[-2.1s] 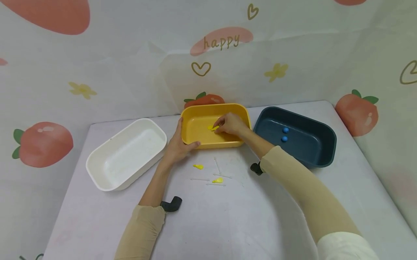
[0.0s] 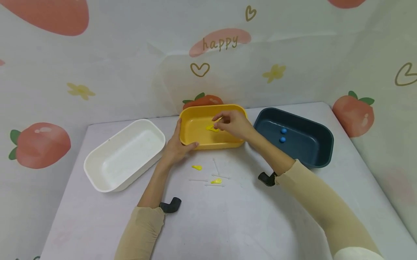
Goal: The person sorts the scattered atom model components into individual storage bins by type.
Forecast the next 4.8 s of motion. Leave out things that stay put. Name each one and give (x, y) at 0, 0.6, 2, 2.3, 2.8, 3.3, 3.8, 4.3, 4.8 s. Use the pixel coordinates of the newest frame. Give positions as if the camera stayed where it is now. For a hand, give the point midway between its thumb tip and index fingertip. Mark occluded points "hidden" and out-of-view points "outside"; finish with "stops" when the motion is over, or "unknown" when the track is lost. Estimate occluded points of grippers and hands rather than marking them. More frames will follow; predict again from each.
right hand: (212, 124) (215, 134) (222, 177) (222, 181) (222, 181) stops

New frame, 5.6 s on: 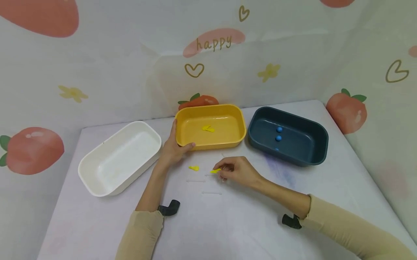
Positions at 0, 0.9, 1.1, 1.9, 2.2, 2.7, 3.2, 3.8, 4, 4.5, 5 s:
yellow teardrop-shaped model piece: (216, 170) (215, 156) (214, 154) (216, 136) (217, 130) (215, 124) (212, 125) (209, 129) (209, 130) (209, 132) (208, 133)
right hand: (216, 173) (212, 159) (211, 157) (214, 139) (215, 131) (214, 125) (211, 126) (208, 130) (207, 132) stops

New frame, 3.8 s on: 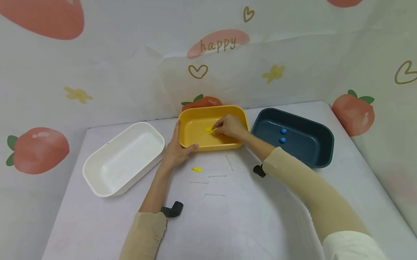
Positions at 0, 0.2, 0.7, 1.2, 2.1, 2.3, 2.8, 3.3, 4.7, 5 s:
right hand: (211, 132) (210, 133) (211, 135) (209, 135) (209, 128) (210, 127) (207, 135) (202, 152) (197, 172) (195, 172)

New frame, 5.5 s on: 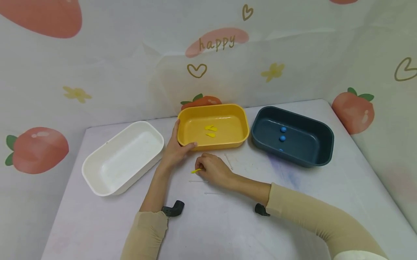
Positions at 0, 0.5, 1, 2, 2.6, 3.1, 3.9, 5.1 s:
yellow teardrop-shaped model piece: (196, 170) (195, 169) (195, 170) (204, 161) (211, 139) (217, 126) (216, 122) (214, 128)
right hand: (195, 172) (193, 171) (194, 171) (201, 163) (209, 142) (215, 128) (215, 123) (213, 129)

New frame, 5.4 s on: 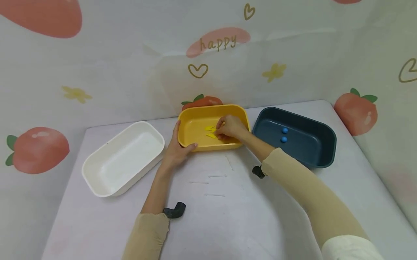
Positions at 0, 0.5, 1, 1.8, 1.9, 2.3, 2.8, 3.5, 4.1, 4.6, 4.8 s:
left hand: (185, 132) (186, 132) (186, 132) (183, 134) (181, 137) (172, 149) (143, 158) (104, 172) (96, 177) stops
right hand: (214, 132) (214, 132) (212, 129) (215, 127) (216, 128) (222, 134) (230, 142) (233, 160) (228, 166) stops

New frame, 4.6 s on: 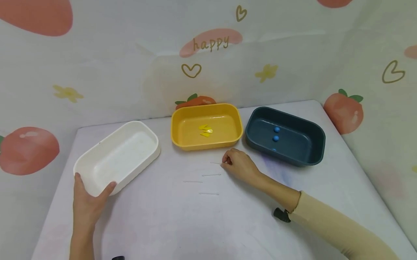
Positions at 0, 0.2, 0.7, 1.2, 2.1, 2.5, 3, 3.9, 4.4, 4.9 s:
thin white stick: (217, 163) (217, 163) (213, 165) (209, 163) (190, 148) (177, 139) (161, 135) (138, 135) (128, 141) (121, 147)
right hand: (222, 164) (222, 164) (217, 165) (213, 161) (191, 147) (179, 137) (165, 131) (140, 134) (129, 139) (123, 143)

